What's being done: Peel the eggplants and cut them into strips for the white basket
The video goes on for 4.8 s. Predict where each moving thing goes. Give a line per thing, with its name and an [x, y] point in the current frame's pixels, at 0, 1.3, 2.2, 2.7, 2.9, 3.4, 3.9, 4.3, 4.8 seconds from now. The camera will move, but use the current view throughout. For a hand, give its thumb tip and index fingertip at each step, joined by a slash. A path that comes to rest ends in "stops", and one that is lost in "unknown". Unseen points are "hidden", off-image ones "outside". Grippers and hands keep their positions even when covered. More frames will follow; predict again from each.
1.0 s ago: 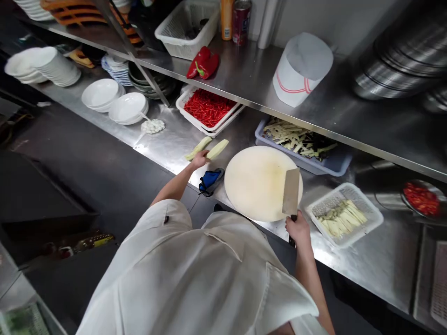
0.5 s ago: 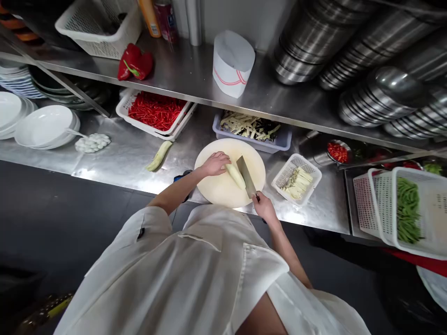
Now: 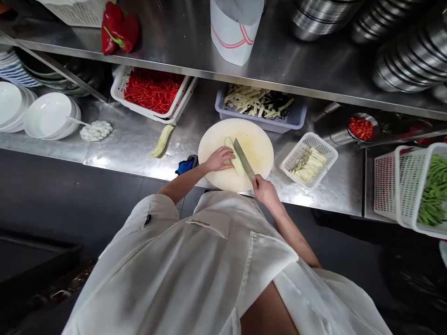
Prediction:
steel cleaver with black handle: [245, 163] [262, 197] [238, 172] [264, 165] [252, 153] [243, 144] [262, 184] [270, 194] [240, 180]
left hand: [235, 167]/[235, 160] [225, 167]/[229, 162] [225, 164]/[229, 160] [239, 161]/[244, 156] [241, 160]/[244, 155] [241, 160]/[243, 155] [241, 160]/[243, 155] [248, 162]/[255, 157] [242, 167]/[250, 154]
right hand: [253, 181]/[253, 181] [272, 217]/[274, 223] [248, 186]/[250, 189] [273, 183]/[274, 185] [262, 168]/[263, 169] [251, 160]/[253, 161] [273, 204]/[274, 205] [268, 210]/[271, 216] [239, 183]/[242, 187]

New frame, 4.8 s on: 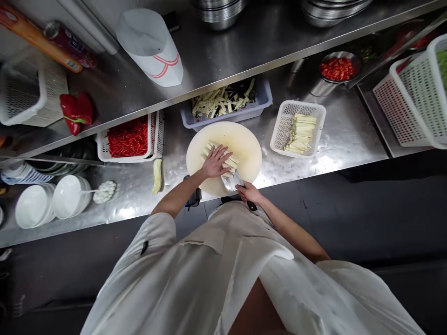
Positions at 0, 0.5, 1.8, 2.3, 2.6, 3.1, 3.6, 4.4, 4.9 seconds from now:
steel cleaver with black handle: [234, 182] [270, 155] [268, 160] [259, 159] [258, 157] [256, 155] [254, 159] [249, 159] [244, 160]
left hand: [230, 170]/[233, 154] [235, 156]/[231, 147] [236, 156]/[238, 153] [233, 151]/[234, 148] [240, 155]/[239, 145] stops
right hand: [234, 186]/[240, 188] [276, 166]/[284, 167] [271, 174]/[277, 179] [264, 171]/[270, 176] [264, 171]/[270, 176] [260, 170]/[265, 173] [258, 173]/[264, 178] [253, 175]/[260, 181] [251, 177]/[256, 185]

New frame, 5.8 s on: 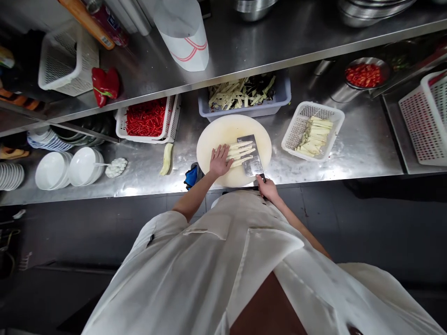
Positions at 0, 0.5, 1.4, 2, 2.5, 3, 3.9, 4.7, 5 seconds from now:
steel cleaver with black handle: [251, 158] [249, 162] [234, 168] [228, 175] [243, 171] [271, 162] [257, 158] [249, 160] [245, 161]
peeled eggplant: [233, 154] [231, 156] [232, 155] [234, 156] [243, 150] [243, 150] [232, 150] stops
left hand: [233, 158]/[229, 145] [233, 159]/[229, 146] [232, 158]/[228, 145] [235, 165]/[228, 151] [233, 142]/[225, 142] unknown
right hand: [256, 175]/[260, 186] [251, 176]/[253, 188] [237, 182]/[241, 195] [234, 185]/[238, 193] [261, 190]/[265, 194] [280, 182]/[283, 193] [260, 174]/[264, 186] [252, 175]/[256, 188] [250, 177]/[254, 189]

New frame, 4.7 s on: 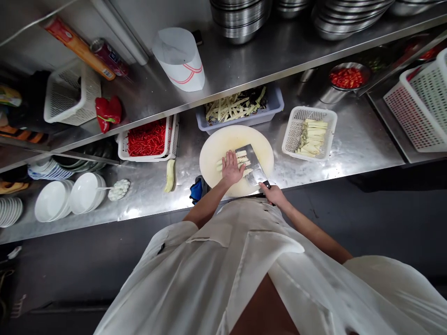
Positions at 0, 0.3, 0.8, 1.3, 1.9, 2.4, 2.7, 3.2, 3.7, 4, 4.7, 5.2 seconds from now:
steel cleaver with black handle: [253, 167] [249, 168] [247, 170] [242, 183] [246, 175] [261, 145] [273, 154] [260, 157] [257, 162] [249, 152] [251, 155] [240, 171]
peeled eggplant: [235, 164] [235, 163] [237, 163] [239, 162] [241, 159] [243, 159] [245, 160] [240, 164] [237, 164] [237, 165] [236, 167] [236, 163]
left hand: [245, 164]/[235, 151] [242, 165]/[233, 153] [242, 165]/[233, 153] [242, 166]/[232, 154] [252, 167]/[237, 146] [242, 103]/[231, 98] [246, 150]/[242, 140] [250, 169]/[241, 154] [250, 168]/[242, 154] [250, 167]/[243, 154] [219, 165]/[215, 156] [234, 172]/[227, 160]
right hand: [258, 181]/[264, 194] [256, 183]/[262, 196] [252, 185]/[258, 198] [246, 192]/[254, 204] [255, 189]/[262, 196] [275, 166]/[281, 174] [287, 176]/[286, 176] [268, 176]/[267, 169] [266, 181]/[265, 174] [258, 168]/[258, 164] [260, 176]/[260, 169] [249, 192]/[249, 185]

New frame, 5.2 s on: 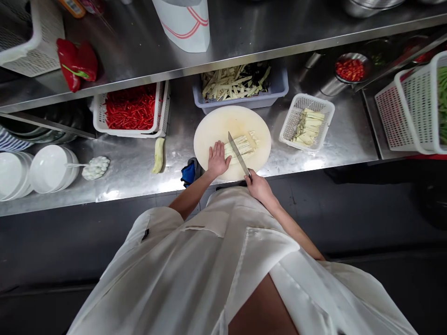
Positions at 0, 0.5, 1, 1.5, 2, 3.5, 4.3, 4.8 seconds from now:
steel cleaver with black handle: [239, 155] [237, 154] [227, 156] [223, 161] [221, 157] [257, 166] [259, 158] [331, 136]
peeled eggplant: [235, 147] [237, 148] [234, 151] [234, 151] [233, 151] [240, 143] [260, 133] [350, 104]
left hand: [231, 157]/[224, 143] [232, 157]/[224, 143] [206, 153]/[206, 150] [217, 162]/[221, 159] [219, 168]/[221, 160] [250, 152]/[243, 134] [248, 145]/[241, 127] [329, 119]/[330, 107]
right hand: [246, 177]/[245, 171] [242, 173]/[243, 169] [234, 178]/[235, 172] [229, 183]/[230, 177] [226, 177]/[226, 175] [267, 174]/[268, 178] [268, 165]/[267, 169] [341, 145]/[335, 155]

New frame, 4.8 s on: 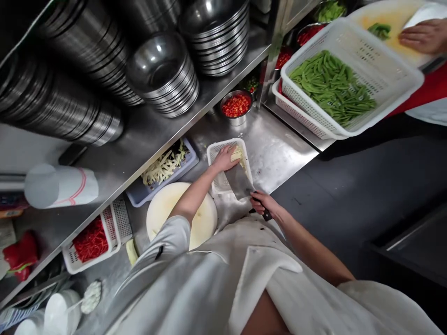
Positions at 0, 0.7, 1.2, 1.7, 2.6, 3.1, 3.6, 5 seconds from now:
steel cleaver with black handle: [241, 184] [255, 166] [224, 189] [194, 215] [202, 211] [205, 217] [195, 213] [161, 237]
curved peeled eggplant: [131, 252] [131, 252] [131, 252] [131, 252] [131, 252] [136, 257] [160, 245] [184, 232]
left hand: [240, 160]/[237, 147] [235, 147]/[229, 144] [207, 213]/[206, 202] [169, 226]/[157, 225] [135, 203]/[137, 201] [141, 266]/[136, 268] [153, 270]/[153, 255] [175, 239]/[174, 232]
right hand: [250, 193]/[256, 198] [257, 178]/[257, 180] [238, 200]/[246, 202] [205, 226]/[213, 220] [217, 230]/[226, 229] [216, 233]/[221, 232] [207, 225]/[213, 227] [172, 242]/[179, 238]

